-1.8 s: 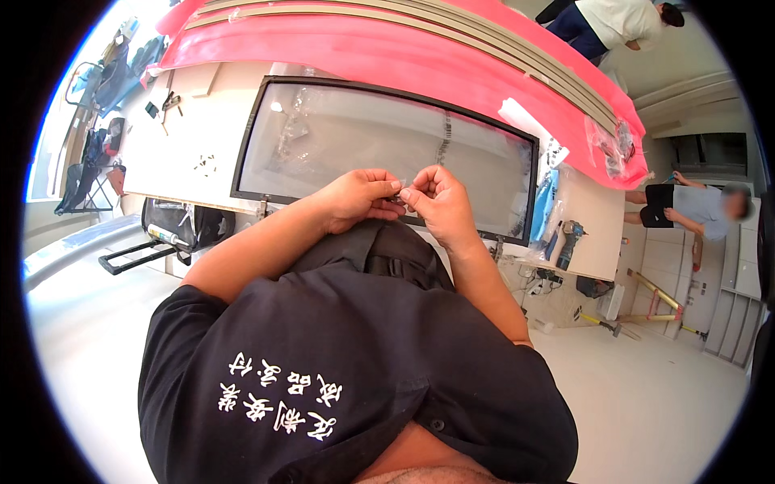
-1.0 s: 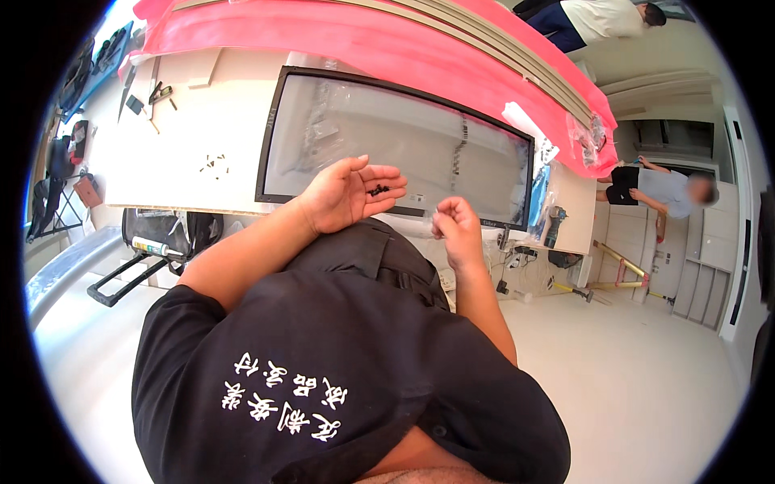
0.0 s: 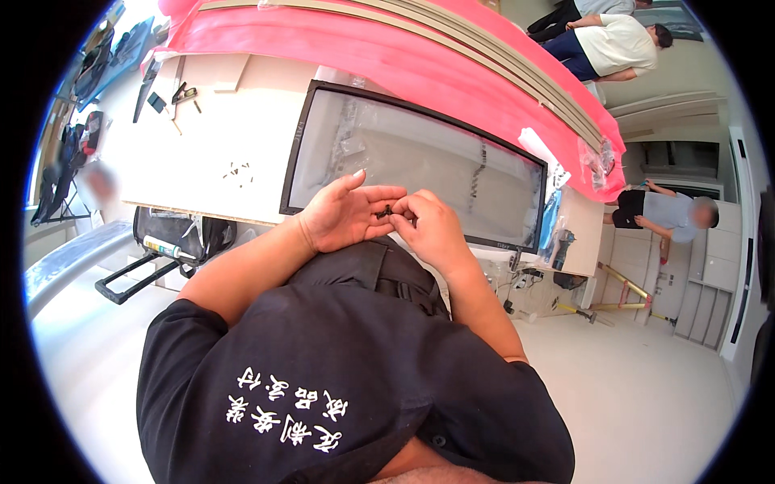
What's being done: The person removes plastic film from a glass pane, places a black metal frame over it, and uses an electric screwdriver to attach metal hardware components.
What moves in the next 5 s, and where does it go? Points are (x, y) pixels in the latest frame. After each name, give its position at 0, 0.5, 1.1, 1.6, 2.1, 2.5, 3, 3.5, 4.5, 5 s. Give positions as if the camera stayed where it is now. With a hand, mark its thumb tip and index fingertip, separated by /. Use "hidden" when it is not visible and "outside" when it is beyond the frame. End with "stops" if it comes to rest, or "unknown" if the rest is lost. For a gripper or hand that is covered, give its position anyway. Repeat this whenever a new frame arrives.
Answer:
few small black screws: hidden hidden hidden hidden hidden hidden (437, 234) (429, 230) (413, 222) (423, 219)
left hand: (363, 168)/(406, 194) (362, 166)/(406, 192) (361, 164)/(405, 188) (366, 176)/(405, 190) (385, 208)/(409, 195) (383, 207)/(404, 195) (375, 200)/(395, 192) (375, 175)/(403, 196) (374, 176)/(398, 195) (373, 181)/(390, 191)
right hand: (398, 218)/(400, 211) (413, 214)/(414, 214) (437, 219)/(436, 217) (394, 217)/(396, 210) (397, 211)/(401, 210) (407, 207)/(405, 212) (433, 210)/(428, 231) (391, 216)/(389, 208) (409, 209)/(409, 207) (423, 209)/(424, 211)

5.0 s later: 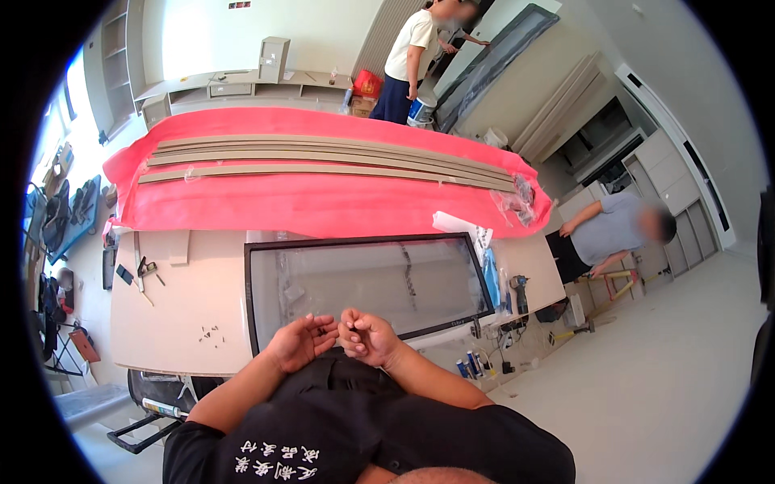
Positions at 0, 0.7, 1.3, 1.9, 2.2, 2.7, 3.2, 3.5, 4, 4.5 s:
few small black screws: (357, 333) (367, 335) (359, 336) (360, 336) (361, 336) (373, 344) (377, 343) (375, 342) (343, 329) (313, 336)
left hand: (312, 317)/(329, 320) (282, 332)/(284, 323) (238, 333)/(239, 325) (225, 347)/(223, 339) (224, 347)/(223, 341) (207, 346)/(207, 343) (189, 338)/(201, 335) (184, 341)/(195, 336) (261, 318)/(280, 321) (307, 326)/(322, 327)

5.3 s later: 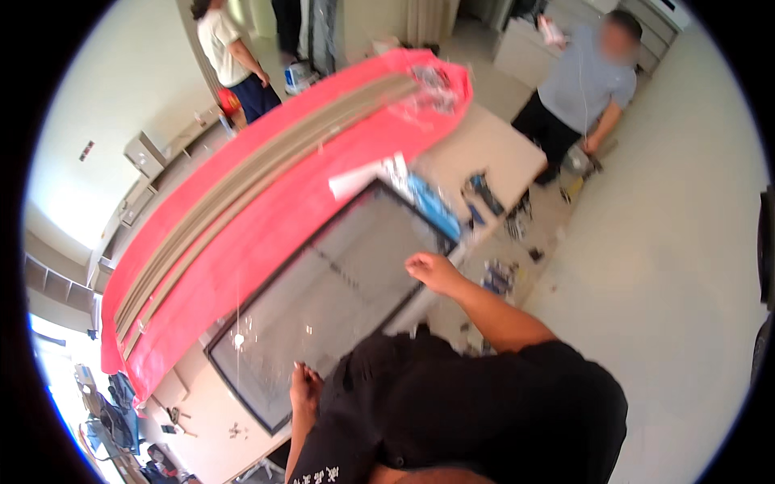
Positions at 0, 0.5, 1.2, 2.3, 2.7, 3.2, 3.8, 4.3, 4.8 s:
blue cordless electric screwdriver: (481, 189) (479, 187) (474, 191) (456, 262) (451, 262) (450, 264) (458, 251) (451, 248) (497, 244)
left hand: (295, 363)/(302, 365) (344, 336)/(344, 335) (354, 329)/(354, 329) (401, 270)/(404, 273) (394, 281)/(404, 283) (385, 276)/(396, 279) (385, 330)/(384, 325) (375, 315)/(379, 317) (422, 290)/(416, 282)
right hand: (411, 271)/(408, 266) (487, 197)/(494, 185) (477, 203)/(483, 186) (468, 280)/(461, 269) (466, 277)/(456, 266) (458, 279)/(446, 265) (462, 271)/(453, 264) (453, 270)/(443, 262) (492, 262)/(488, 250)

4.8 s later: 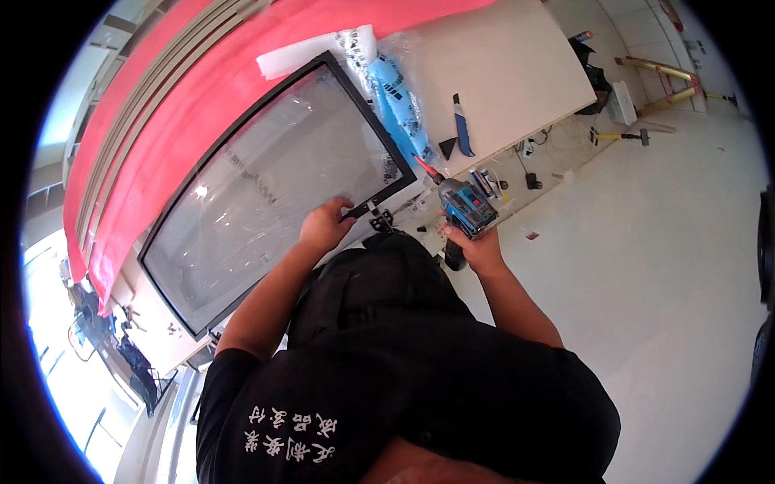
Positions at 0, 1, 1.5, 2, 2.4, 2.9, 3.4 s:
blue cordless electric screwdriver: (465, 208) (427, 213) (405, 206) (408, 199) (418, 204) (410, 222) (410, 221)
left hand: (352, 222)/(347, 208) (371, 218)/(377, 194) (374, 215)/(379, 191) (375, 215)/(379, 191) (354, 210)/(354, 194) (336, 214)/(344, 216) (336, 216)/(345, 216)
right hand: (448, 229)/(451, 207) (425, 240)/(432, 225) (411, 223)/(414, 203) (418, 219)/(419, 198) (429, 231)/(429, 211) (413, 253)/(411, 225) (413, 253)/(413, 226)

